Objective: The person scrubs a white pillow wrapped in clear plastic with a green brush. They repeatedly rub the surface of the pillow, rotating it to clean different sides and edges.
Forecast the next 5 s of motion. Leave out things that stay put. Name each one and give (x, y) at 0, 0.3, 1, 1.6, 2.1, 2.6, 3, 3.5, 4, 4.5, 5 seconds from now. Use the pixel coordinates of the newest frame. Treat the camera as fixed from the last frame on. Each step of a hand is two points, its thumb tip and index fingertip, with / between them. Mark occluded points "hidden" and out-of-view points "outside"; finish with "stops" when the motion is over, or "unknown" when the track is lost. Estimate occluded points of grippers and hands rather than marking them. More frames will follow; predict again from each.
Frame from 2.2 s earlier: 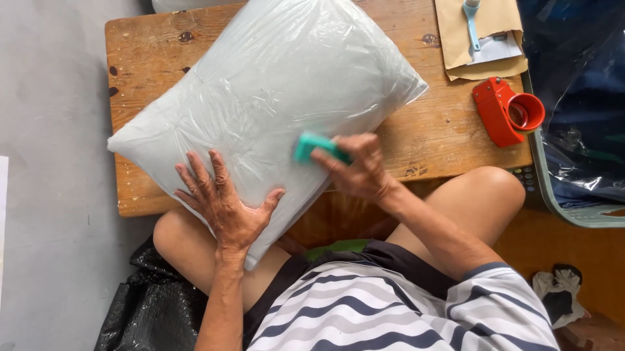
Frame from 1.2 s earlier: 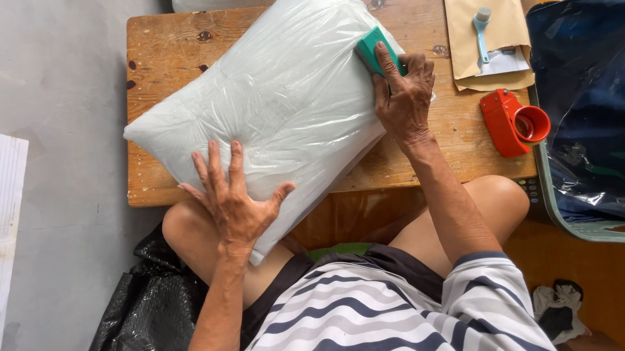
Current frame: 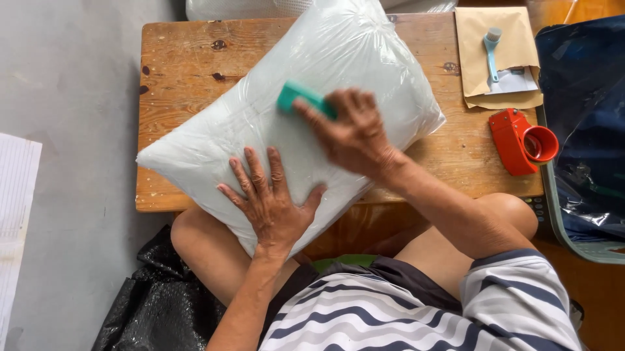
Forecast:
white pillow wrapped in clear plastic: (296, 126) (295, 128) (291, 129) (290, 129) (291, 129) (297, 128) (305, 122) (311, 113) (311, 105) (298, 109) (299, 110)
green scrub brush: (308, 102) (370, 28) (257, 57) (244, 24) (307, 11) outside (411, 170) (439, 105) (399, 193) (436, 115) (432, 109)
left hand: (326, 183)/(271, 148) (328, 183)/(273, 148) (327, 188)/(275, 153) (329, 189)/(274, 154) (330, 193)/(278, 159) (328, 191)/(276, 155) (318, 174)/(265, 133) (295, 177)/(249, 130) (381, 161)/(346, 90) (379, 172)/(360, 118) (375, 177)/(352, 123)
right hand: (320, 113)/(301, 95) (362, 52)/(365, 19) (278, 77)/(254, 56) (267, 41)/(233, 27) unknown

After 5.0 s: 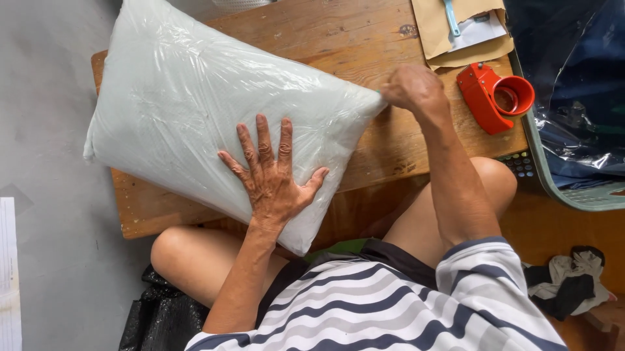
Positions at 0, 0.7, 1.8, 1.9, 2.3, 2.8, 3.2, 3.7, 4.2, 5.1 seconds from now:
green scrub brush: (376, 85) (364, 77) (381, 100) (410, 81) (386, 78) (394, 62) (352, 77) (368, 125) (354, 128) (339, 163)
left hand: (328, 169)/(286, 121) (327, 169)/(287, 119) (327, 168)/(285, 119) (326, 169)/(284, 120) (329, 167)/(288, 118) (327, 169)/(285, 121) (324, 171)/(284, 124) (315, 155)/(287, 114) (300, 151)/(286, 114) (238, 192)/(172, 186)
right hand: (389, 88)/(395, 101) (369, 87)/(372, 57) (376, 110)/(388, 93) (401, 91)/(420, 71) (387, 85)/(406, 62) (396, 71)/(408, 44) (367, 92)/(349, 78) (368, 142)/(379, 112) (353, 147)/(367, 117) (341, 180)/(347, 147)

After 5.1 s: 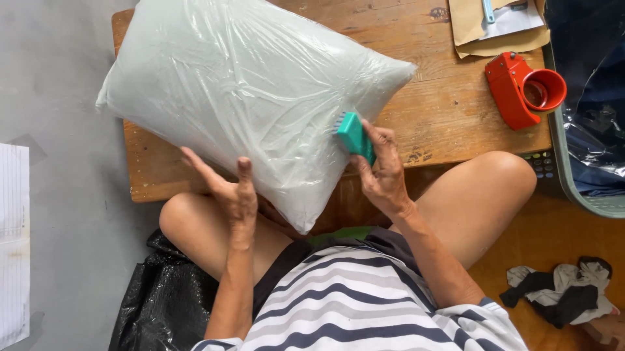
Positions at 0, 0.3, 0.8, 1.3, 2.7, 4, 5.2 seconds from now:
white pillow wrapped in clear plastic: (252, 90) (256, 51) (262, 43) (266, 36) (256, 42) (249, 49) (255, 52)
green scrub brush: (355, 138) (389, 51) (306, 147) (316, 176) (327, 181) (294, 159) (284, 154)
left hand: (250, 158)/(185, 148) (277, 105)/(207, 107) (269, 95)/(207, 98) (267, 103)/(233, 101) (272, 117)/(299, 111) (252, 141)/(291, 127) (243, 148)/(289, 127)
right hand: (355, 156)/(365, 122) (389, 73)/(403, 38) (318, 161)/(300, 134) (329, 181)/(311, 164) (333, 192)/(323, 169) (306, 173)/(285, 150) (297, 164)/(267, 148)

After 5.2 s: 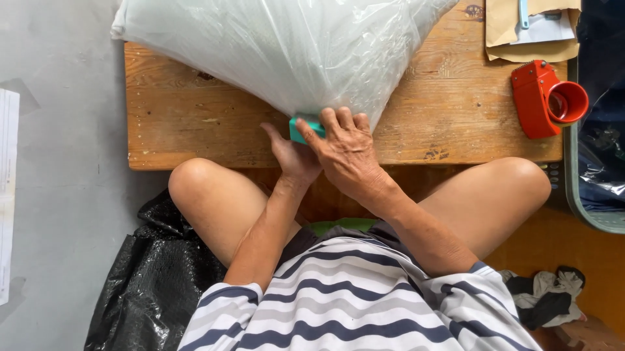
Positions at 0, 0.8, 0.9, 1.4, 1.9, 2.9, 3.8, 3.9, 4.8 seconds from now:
white pillow wrapped in clear plastic: (293, 15) (296, 24) (290, 25) (293, 16) (292, 19) (303, 3) (299, 18) stops
green scrub brush: (312, 130) (351, 171) (369, 148) (416, 94) (367, 160) (355, 156) (405, 75) (374, 83) (343, 136)
left hand: (262, 120)/(311, 104) (301, 108)/(330, 97) (302, 106)/(335, 98) (336, 121)/(340, 108) (332, 115)/(341, 109) (322, 113)/(333, 110) (351, 169)/(358, 168) (383, 210)/(407, 204) outside/(495, 321)
right hand: (323, 141)/(297, 120) (355, 187)/(349, 159) (370, 163)/(373, 130) (411, 111)/(432, 84) (361, 171)/(372, 147) (357, 172)/(356, 139) (403, 94)/(432, 50) (375, 99)/(393, 56) (347, 148)/(339, 114)

